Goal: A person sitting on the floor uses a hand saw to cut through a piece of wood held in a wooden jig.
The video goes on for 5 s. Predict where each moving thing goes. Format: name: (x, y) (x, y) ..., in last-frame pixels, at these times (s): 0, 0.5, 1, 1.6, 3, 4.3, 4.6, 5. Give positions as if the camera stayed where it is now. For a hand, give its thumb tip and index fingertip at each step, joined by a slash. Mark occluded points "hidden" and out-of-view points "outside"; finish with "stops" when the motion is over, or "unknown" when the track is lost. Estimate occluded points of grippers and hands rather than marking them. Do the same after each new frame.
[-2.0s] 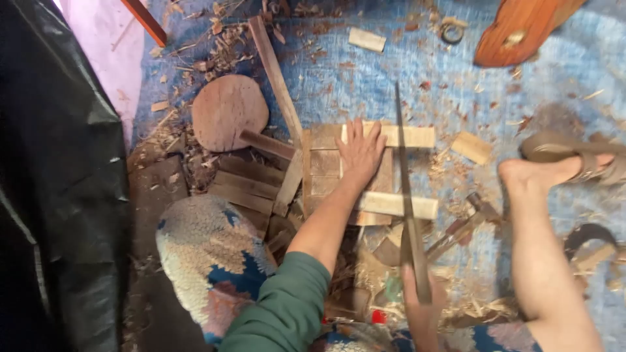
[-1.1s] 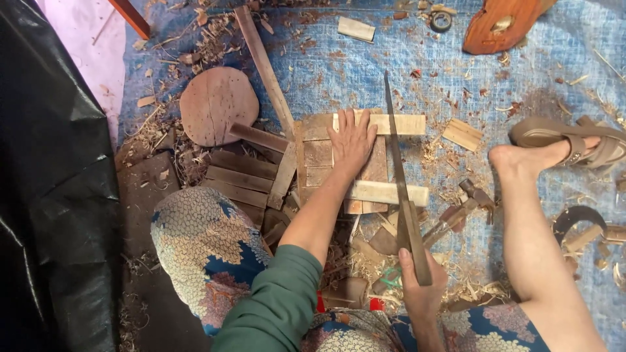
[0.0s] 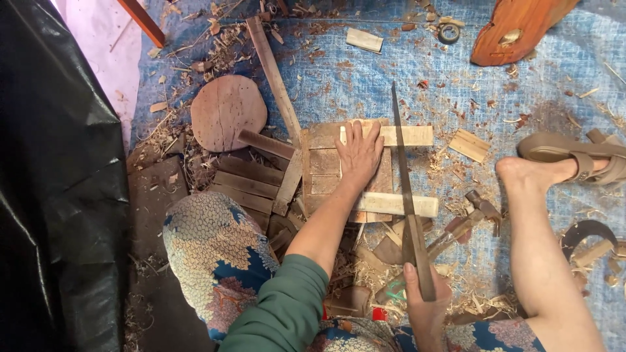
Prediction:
hand saw with wooden handle: (408, 202) (409, 198) (404, 173) (406, 190) (403, 210) (411, 176) (405, 179) (402, 178)
right hand: (409, 268)/(405, 276) (412, 263)/(410, 279) (400, 228)/(399, 241) (410, 253)/(407, 261) (402, 279)/(400, 286) (414, 244)/(411, 254) (408, 243)/(407, 254) (406, 238)/(405, 250)

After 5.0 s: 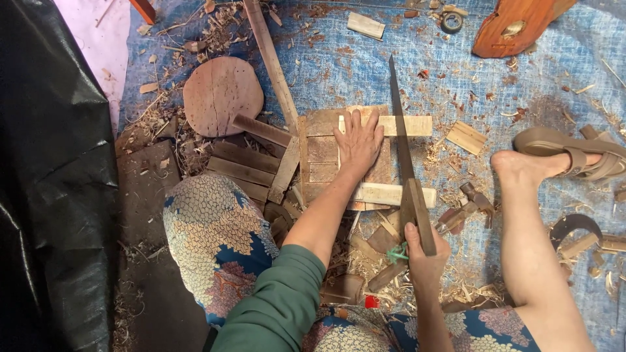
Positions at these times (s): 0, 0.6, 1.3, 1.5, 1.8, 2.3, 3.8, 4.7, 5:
hand saw with wooden handle: (406, 167) (402, 161) (400, 138) (403, 197) (403, 179) (406, 193) stops
right hand: (408, 227)/(407, 239) (401, 217)/(402, 233) (398, 193)/(398, 205) (399, 241)/(401, 239) (405, 247)/(404, 263) (406, 263)/(404, 271) (403, 259)/(400, 256) (407, 265)/(405, 276) (405, 262)/(402, 273)

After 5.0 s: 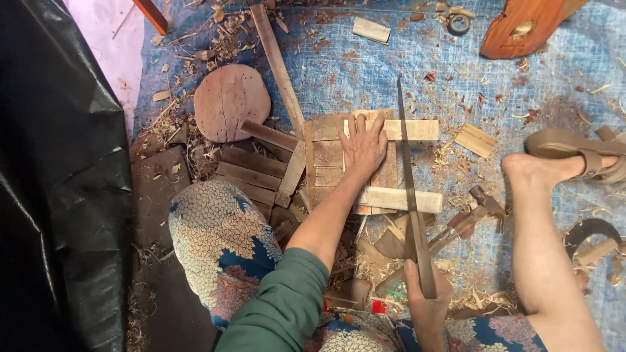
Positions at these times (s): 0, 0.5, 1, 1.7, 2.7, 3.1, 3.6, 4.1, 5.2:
hand saw with wooden handle: (411, 198) (414, 192) (417, 192) (404, 198) (406, 186) (403, 147) (404, 150) (409, 145) (408, 144)
left hand: (381, 133)/(379, 113) (386, 130)/(379, 115) (381, 129)/(377, 113) (380, 128)/(376, 114) (379, 129)/(373, 119) (373, 122)/(373, 107) (360, 146)/(352, 124) (353, 179)/(345, 169) (350, 179)/(343, 167)
right hand: (408, 266)/(405, 276) (415, 258)/(413, 271) (424, 258)/(419, 271) (398, 265)/(397, 279) (407, 245)/(406, 259) (401, 203)/(400, 221) (397, 203)/(397, 221) (393, 196)/(395, 212) (397, 197)/(402, 211)

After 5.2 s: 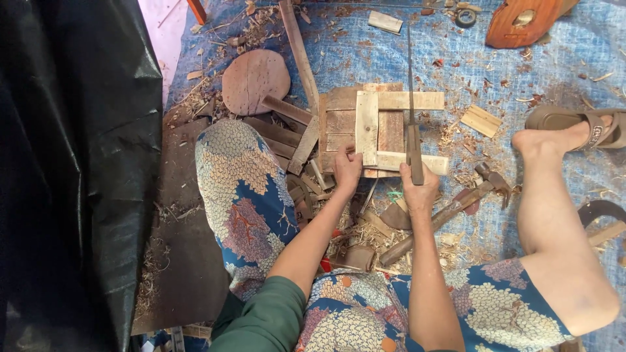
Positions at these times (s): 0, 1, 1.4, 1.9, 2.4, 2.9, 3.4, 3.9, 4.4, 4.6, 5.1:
hand saw with wooden handle: (411, 114) (406, 110) (406, 108) (406, 121) (409, 143) (405, 106) (406, 102) (406, 140) (408, 147) (406, 110) (407, 138)
left hand: (360, 156)/(354, 146) (389, 97)/(385, 90) (387, 99)/(384, 93) (388, 102)/(383, 92) (388, 104)/(383, 95) (390, 106)/(385, 100) (390, 106)/(386, 100) (387, 104)/(383, 96) (387, 108)/(383, 98) stops
right hand: (402, 164)/(406, 178) (401, 157)/(402, 171) (404, 154)/(405, 168) (405, 172)/(405, 182) (410, 199)/(407, 207) (407, 151)/(409, 163) (397, 148)/(411, 156) (406, 196)/(404, 209) (406, 205)/(406, 209) (403, 160)/(404, 171) (406, 193)/(403, 206)

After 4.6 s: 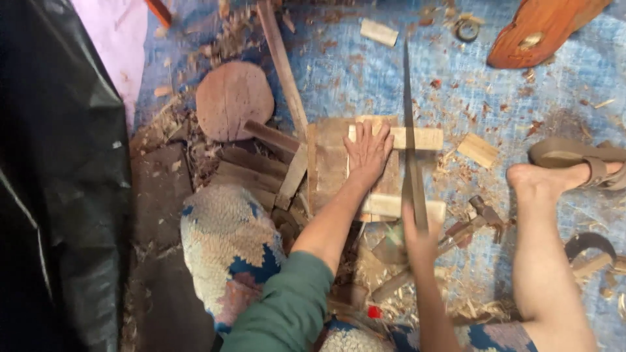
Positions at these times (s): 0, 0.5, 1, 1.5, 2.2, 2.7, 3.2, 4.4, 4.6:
hand saw with wooden handle: (411, 147) (411, 180) (412, 192) (409, 153) (411, 187) (413, 194) stops
left hand: (390, 135)/(385, 128) (389, 132)/(383, 125) (389, 134)/(383, 123) (388, 133)/(382, 121) (388, 130)/(382, 121) (388, 127)/(383, 122) (377, 127)/(378, 117) (375, 135)/(384, 105) (392, 135)/(395, 138)
right hand: (406, 208)/(406, 217) (409, 247)/(404, 259) (407, 235)/(407, 240) (408, 214)/(408, 223) (408, 257)/(405, 269) (406, 264)/(405, 274) (405, 264)/(403, 274) (402, 261)/(399, 267) (402, 261)/(400, 264)

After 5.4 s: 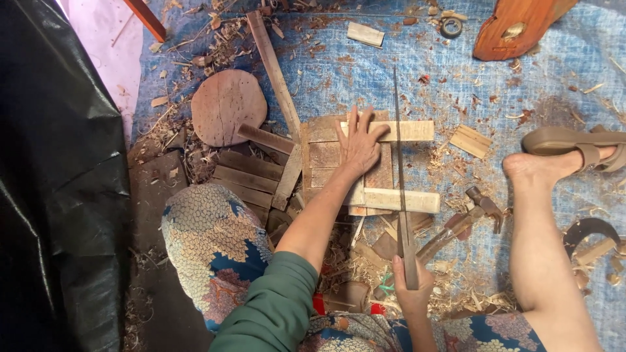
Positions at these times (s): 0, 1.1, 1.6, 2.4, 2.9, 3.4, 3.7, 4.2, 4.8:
hand saw with wooden handle: (402, 191) (400, 153) (398, 150) (399, 145) (402, 172) (403, 191) (402, 157) (403, 190) (403, 155)
left hand: (382, 136)/(388, 132) (378, 132)/(375, 120) (376, 132)/(375, 124) (375, 131)/(373, 121) (375, 132)/(374, 120) (375, 131)/(373, 126) (377, 131)/(374, 128) (375, 132)/(371, 123) (378, 128)/(374, 121)
right hand: (396, 259)/(393, 266) (398, 206)/(397, 224) (396, 207)/(397, 225) (397, 210)/(398, 225) (399, 242)/(397, 253) (404, 254)/(401, 278) (398, 218)/(398, 231) (402, 261)/(400, 277) (402, 216)/(402, 223)

